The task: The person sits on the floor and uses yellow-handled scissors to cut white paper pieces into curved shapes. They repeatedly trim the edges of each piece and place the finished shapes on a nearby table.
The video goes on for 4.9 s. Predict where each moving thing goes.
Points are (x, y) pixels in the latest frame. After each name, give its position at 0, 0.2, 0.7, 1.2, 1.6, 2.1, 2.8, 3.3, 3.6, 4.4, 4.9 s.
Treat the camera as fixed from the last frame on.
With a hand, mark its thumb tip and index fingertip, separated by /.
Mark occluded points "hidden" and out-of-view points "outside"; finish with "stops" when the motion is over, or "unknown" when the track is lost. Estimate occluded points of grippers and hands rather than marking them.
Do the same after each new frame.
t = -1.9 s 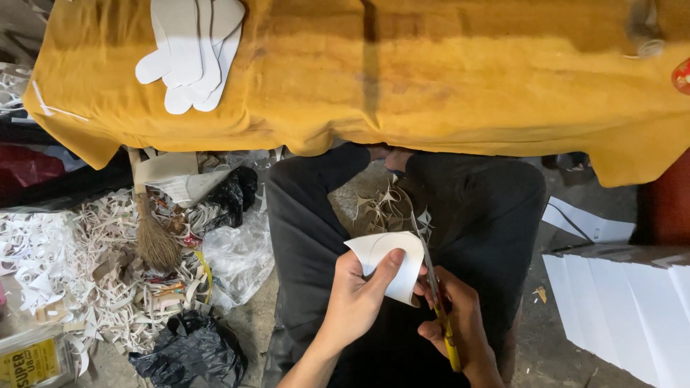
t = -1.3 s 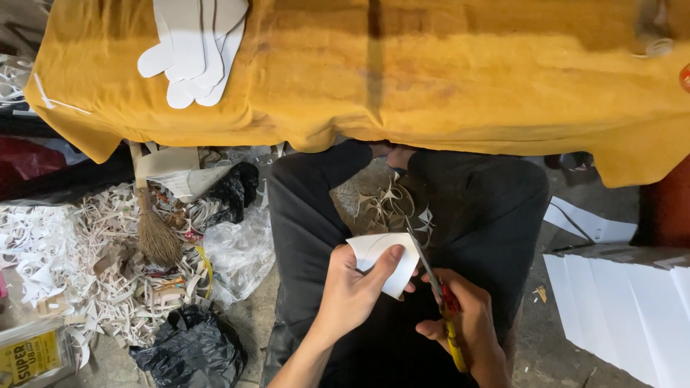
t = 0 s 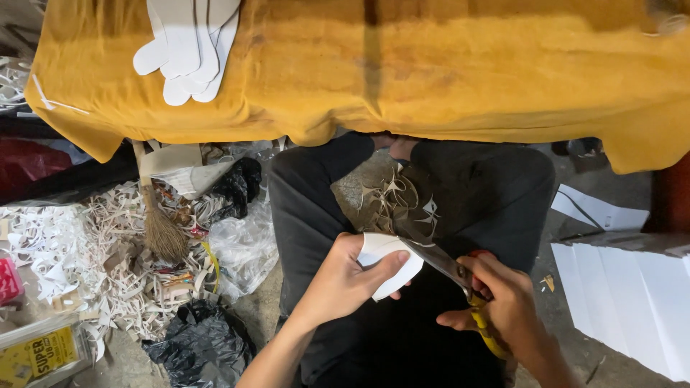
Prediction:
yellow-handled scissors: (463, 280) (465, 278) (467, 274) (461, 291) (457, 288) (463, 261) (475, 243) (433, 278) (428, 281) (440, 279) (448, 279)
white insole-shaped paper piece: (388, 262) (392, 259) (404, 255) (396, 266) (397, 263) (405, 261) (387, 236) (351, 241) (351, 241) (348, 236) (343, 226)
left hand: (407, 255)/(408, 269) (410, 258)/(415, 267) (420, 256)/(425, 261) (416, 262)/(400, 289) (415, 259)/(402, 284) (423, 265)/(404, 278) (410, 261)/(406, 230) (401, 243)/(384, 216) (406, 236)/(400, 252) (426, 242)/(420, 273) (420, 244)/(410, 231)
right hand: (434, 322)/(458, 268) (441, 321)/(465, 272) (446, 312)/(449, 263) (431, 328)/(456, 280) (429, 323)/(452, 279) (437, 275)/(442, 259) (436, 251)/(434, 230) (417, 317)/(418, 289) (414, 320)/(408, 280) (418, 318)/(417, 278) (421, 318)/(433, 274)

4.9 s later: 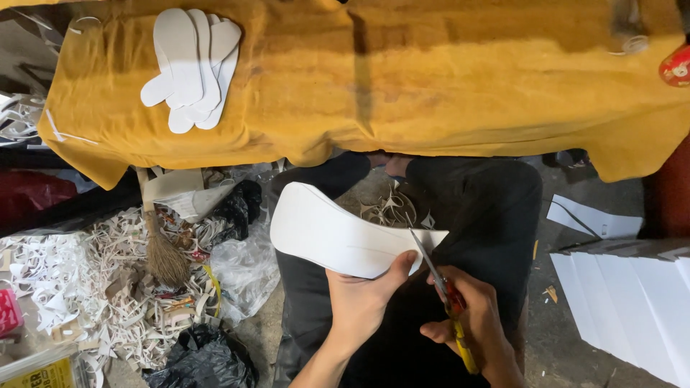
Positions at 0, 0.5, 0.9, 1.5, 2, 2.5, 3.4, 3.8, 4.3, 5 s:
white insole-shaped paper piece: (339, 239) (340, 226) (342, 214) (357, 212) (337, 182) (348, 191) (358, 190) (364, 207) (368, 204) (375, 209)
left hand: (412, 254)/(402, 242) (413, 251)/(404, 242) (414, 252)/(407, 233) (424, 259)/(419, 248) (394, 237)/(391, 268) (393, 235)/(387, 270) (396, 217)/(379, 251) (405, 231)/(383, 270) (406, 230)/(386, 265) (414, 238)/(408, 262)
right hand: (419, 328)/(430, 285) (427, 328)/(438, 285) (436, 329)/(445, 281) (431, 335)/(436, 291) (423, 340)/(429, 286) (418, 334)/(429, 298) (408, 331)/(416, 291) (413, 334)/(414, 284) (396, 323)/(413, 293) (404, 316)/(419, 288)

